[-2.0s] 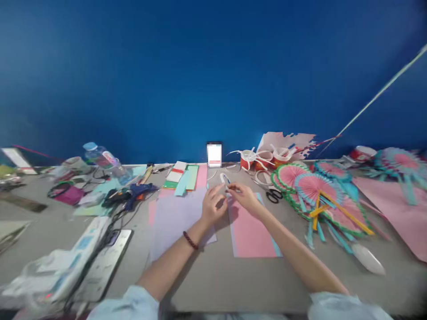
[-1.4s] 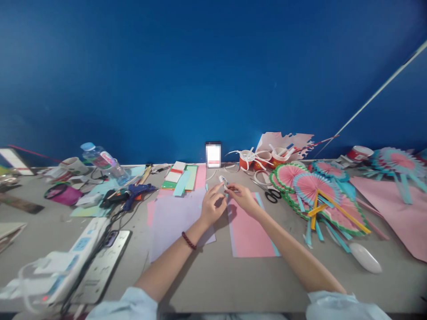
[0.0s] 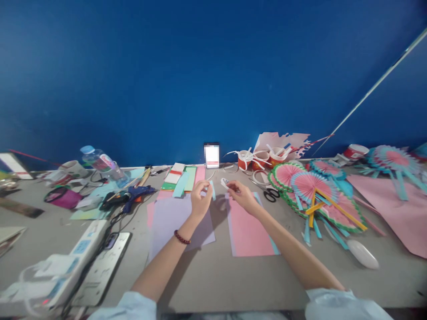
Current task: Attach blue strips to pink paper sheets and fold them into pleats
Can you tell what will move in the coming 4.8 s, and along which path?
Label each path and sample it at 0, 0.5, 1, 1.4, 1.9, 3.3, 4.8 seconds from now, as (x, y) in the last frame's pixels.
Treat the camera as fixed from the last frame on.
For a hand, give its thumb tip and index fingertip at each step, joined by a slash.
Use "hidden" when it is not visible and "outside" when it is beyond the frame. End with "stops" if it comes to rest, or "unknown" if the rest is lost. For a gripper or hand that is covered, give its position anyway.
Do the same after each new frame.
light blue paper strip: (213, 188) (203, 192) (203, 194) (206, 191) (208, 191) (213, 196) (217, 203)
left hand: (210, 186)/(212, 188) (199, 189)/(198, 193) (200, 190)/(198, 193) (207, 190)/(209, 187) (208, 190)/(210, 188) (208, 184)/(210, 184) (220, 189)/(222, 186)
right hand: (230, 190)/(227, 186) (233, 184)/(235, 185) (233, 184)/(233, 185) (232, 185)/(233, 185) (232, 186)/(232, 185) (231, 186)/(232, 185) (226, 190)/(226, 188)

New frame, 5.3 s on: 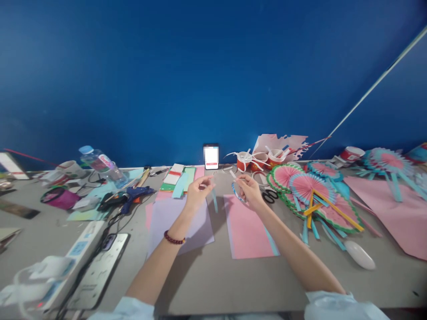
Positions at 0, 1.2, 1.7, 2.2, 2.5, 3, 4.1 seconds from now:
light blue paper strip: (214, 196) (211, 183) stops
pink and blue woven paper band: (236, 190) (227, 201) stops
right hand: (236, 179)/(237, 180) (223, 189)/(225, 193) (223, 189)/(225, 192) (223, 189)/(226, 192) (224, 188)/(226, 192) (223, 189)/(225, 193) (221, 191)/(222, 194)

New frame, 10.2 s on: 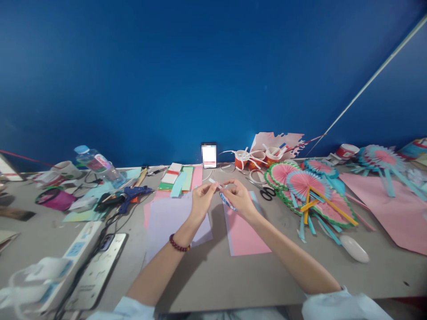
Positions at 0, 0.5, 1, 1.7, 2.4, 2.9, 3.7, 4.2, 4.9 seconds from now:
pink and blue woven paper band: (224, 197) (224, 197) (224, 189) stops

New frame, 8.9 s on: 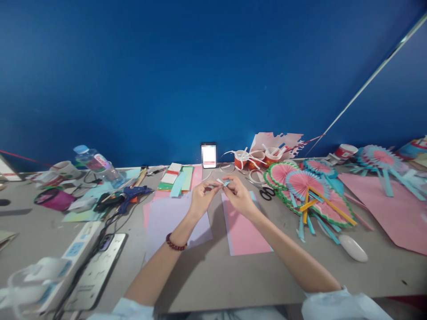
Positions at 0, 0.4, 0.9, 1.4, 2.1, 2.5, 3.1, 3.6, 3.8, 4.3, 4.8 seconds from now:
light blue paper strip: (215, 183) (212, 182) (205, 178) (206, 173) (204, 176) (205, 176) (214, 203) (211, 198) (205, 177) stops
pink and blue woven paper band: (223, 184) (223, 184) (222, 184) (222, 184) (222, 185) (221, 184) (232, 167) (228, 168) (223, 176) (222, 179) (223, 180)
left hand: (221, 186)/(221, 185) (218, 185)/(218, 185) (219, 184)/(217, 186) (216, 182)/(218, 180) (219, 183)/(218, 185) (218, 183)/(218, 185) (222, 193)/(223, 196) (225, 192)/(225, 186) (221, 188)/(222, 189) (220, 186)/(219, 185) (220, 186)/(220, 185)
right hand: (224, 188)/(223, 181) (224, 189)/(221, 182) (222, 189)/(221, 181) (222, 189)/(222, 180) (223, 189)/(221, 180) (222, 188)/(220, 179) (233, 185)/(228, 173) (230, 187)/(226, 172) (225, 190)/(222, 175) (223, 189)/(221, 176) (223, 187)/(223, 180)

